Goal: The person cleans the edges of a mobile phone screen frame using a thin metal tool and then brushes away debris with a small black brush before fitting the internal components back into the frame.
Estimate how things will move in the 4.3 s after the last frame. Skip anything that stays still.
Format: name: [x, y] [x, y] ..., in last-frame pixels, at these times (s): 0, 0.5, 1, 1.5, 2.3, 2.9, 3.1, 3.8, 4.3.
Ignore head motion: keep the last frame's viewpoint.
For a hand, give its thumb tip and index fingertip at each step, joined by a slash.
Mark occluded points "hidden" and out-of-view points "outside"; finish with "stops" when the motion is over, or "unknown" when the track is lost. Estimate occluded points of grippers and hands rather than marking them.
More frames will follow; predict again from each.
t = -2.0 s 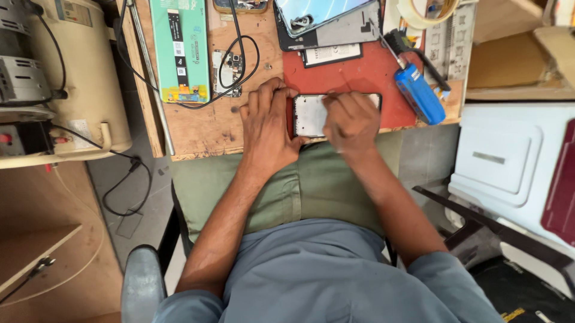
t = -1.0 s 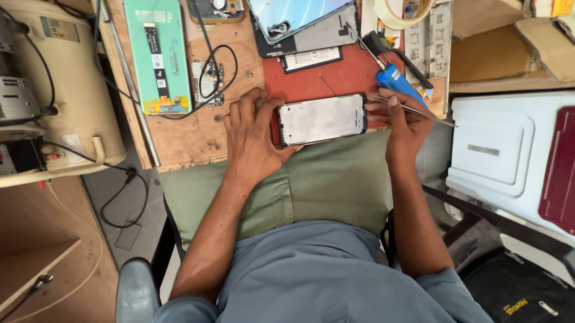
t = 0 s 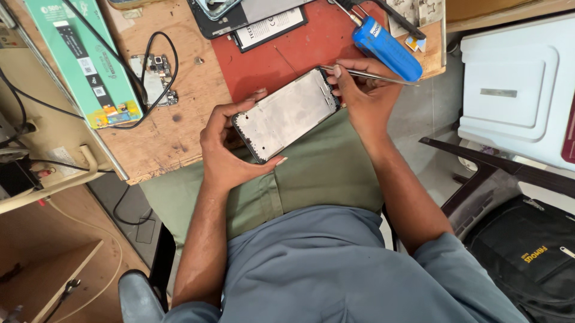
phone screen frame: [287, 115] [288, 116] [288, 116] [289, 118] [312, 82] [245, 98] [248, 94] [244, 87] [244, 89]
thin metal scraping tool: [370, 76] [370, 76] [365, 43] [373, 32] [353, 36] [339, 39] stops
blue rotary tool with metal rod: [385, 48] [385, 48] [385, 48] [385, 48] [385, 48] [380, 46] [398, 38] [280, 132] [278, 135]
left hand: [284, 154]/[251, 106] [285, 153]/[251, 109] [281, 154]/[250, 111] [282, 155]/[250, 112] [279, 165]/[247, 102] [154, 99]/[233, 46] [166, 80]/[235, 43] [179, 72]/[238, 44] [176, 72]/[236, 49]
right hand: [339, 67]/[341, 62] [338, 67]/[340, 62] [328, 54]/[332, 51] [335, 50]/[345, 33] [322, 98]/[320, 58] [365, 60]/[388, 27] [380, 50]/[405, 18] [276, 140]/[271, 106] [274, 143]/[268, 109]

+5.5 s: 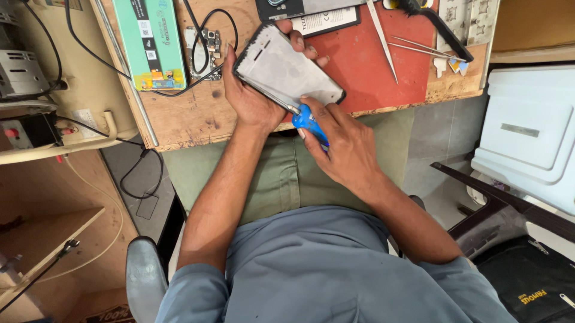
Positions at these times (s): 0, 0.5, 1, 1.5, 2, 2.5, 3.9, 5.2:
phone screen frame: [287, 72] [290, 76] [289, 77] [291, 77] [291, 78] [291, 78] [291, 79] [290, 84]
blue rotary tool with metal rod: [309, 124] [310, 145] [314, 146] [316, 146] [321, 148] [322, 149] [328, 149] [349, 159]
left hand: [226, 47]/[287, 31] [227, 61]/[279, 39] [228, 62]/[278, 40] [230, 61]/[281, 41] [229, 62]/[280, 41] [231, 62]/[280, 41] [228, 62]/[276, 44] [225, 61]/[271, 45]
right hand: [302, 130]/[306, 96] [301, 154]/[306, 117] [304, 154]/[308, 118] [301, 156]/[307, 119] [307, 157]/[313, 122] [306, 158]/[313, 122] [310, 159]/[315, 125] [324, 170]/[333, 139]

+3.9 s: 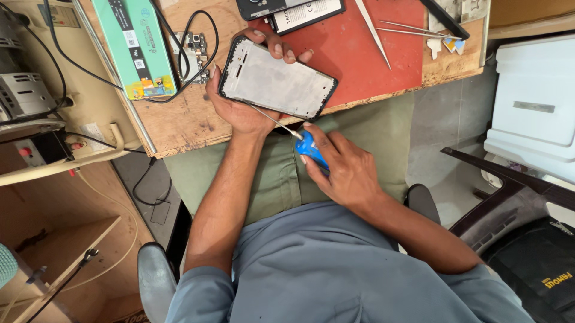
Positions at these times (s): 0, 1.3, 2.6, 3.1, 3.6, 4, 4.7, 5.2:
phone screen frame: [277, 80] [277, 85] [275, 84] [275, 84] [274, 81] [277, 92] [296, 102] [300, 104]
blue rotary tool with metal rod: [312, 150] [329, 160] [349, 171] [345, 169] [354, 168] stops
left hand: [212, 69]/[258, 46] [211, 68]/[254, 47] [208, 67]/[246, 48] [206, 66]/[247, 45] [206, 80]/[243, 49] [215, 106]/[251, 64] [241, 129]/[278, 86] [247, 131]/[284, 87]
right hand: [306, 158]/[308, 124] [322, 169]/[328, 137] [341, 178]/[347, 148] [337, 176]/[345, 145] [346, 173]/[353, 144] stops

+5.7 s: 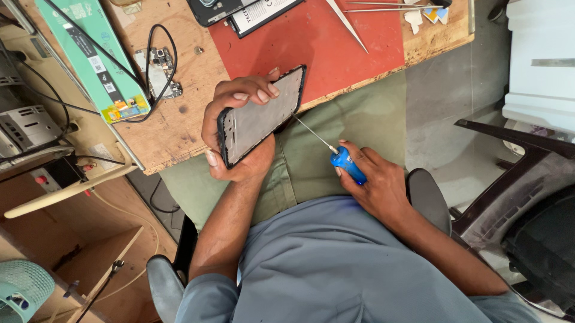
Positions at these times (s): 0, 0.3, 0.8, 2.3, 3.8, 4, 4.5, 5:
left hand: [210, 153]/[244, 101] [211, 155]/[246, 103] [215, 157]/[248, 104] [219, 161]/[256, 109] [218, 161]/[252, 106] stops

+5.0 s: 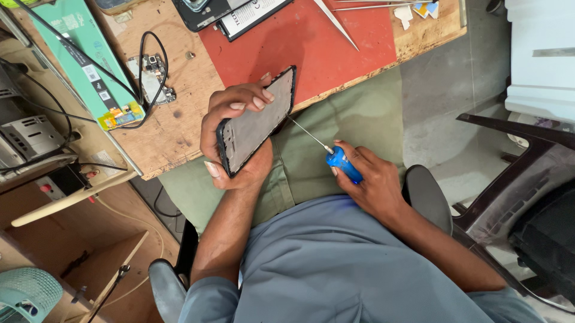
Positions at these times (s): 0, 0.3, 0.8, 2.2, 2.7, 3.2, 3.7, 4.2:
phone screen frame: [257, 120] [256, 120] [255, 119] [238, 87] [251, 77] [244, 87] stops
thin metal scraping tool: [333, 19] [333, 19] [333, 19] [333, 19] [333, 19] [309, 28] [206, 105] [206, 106]
blue rotary tool with metal rod: [342, 164] [342, 164] [343, 164] [456, 5] outside outside stops
left hand: [211, 163]/[241, 110] [210, 164]/[240, 110] [207, 164]/[236, 108] [165, 90]/[207, 41] [181, 41]/[248, 12] [181, 49]/[241, 22] [187, 47]/[237, 21] [165, 57]/[222, 18]
right hand: [336, 169]/[337, 140] [336, 170]/[337, 140] [336, 169]/[338, 140] [440, 15]/outside outside [334, 30]/[341, 32] [225, 80]/[227, 76] [222, 87]/[221, 80]

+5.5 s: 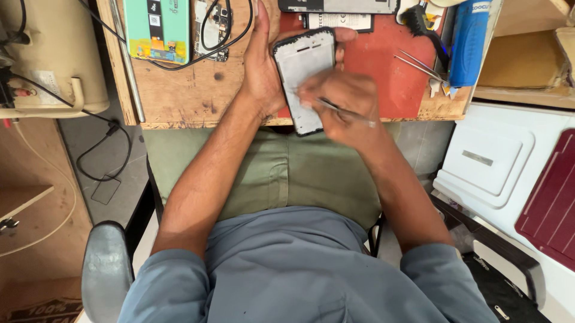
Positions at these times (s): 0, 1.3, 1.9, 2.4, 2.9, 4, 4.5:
thin metal scraping tool: [337, 109] [335, 114] [335, 85] [331, 84] [331, 81] [373, 53] [385, 52]
left hand: [253, 3]/[342, 34] [252, 8]/[343, 41] [257, 9]/[339, 36] [257, 7]/[342, 36] [256, 9]/[341, 32] [268, 18]/[323, 25] [265, 17]/[323, 24]
right hand: [308, 96]/[310, 96] [302, 101]/[308, 98] [303, 70]/[310, 63] [300, 67]/[307, 58] [296, 64]/[305, 56] [339, 28]/[338, 28] [345, 28]/[348, 24]

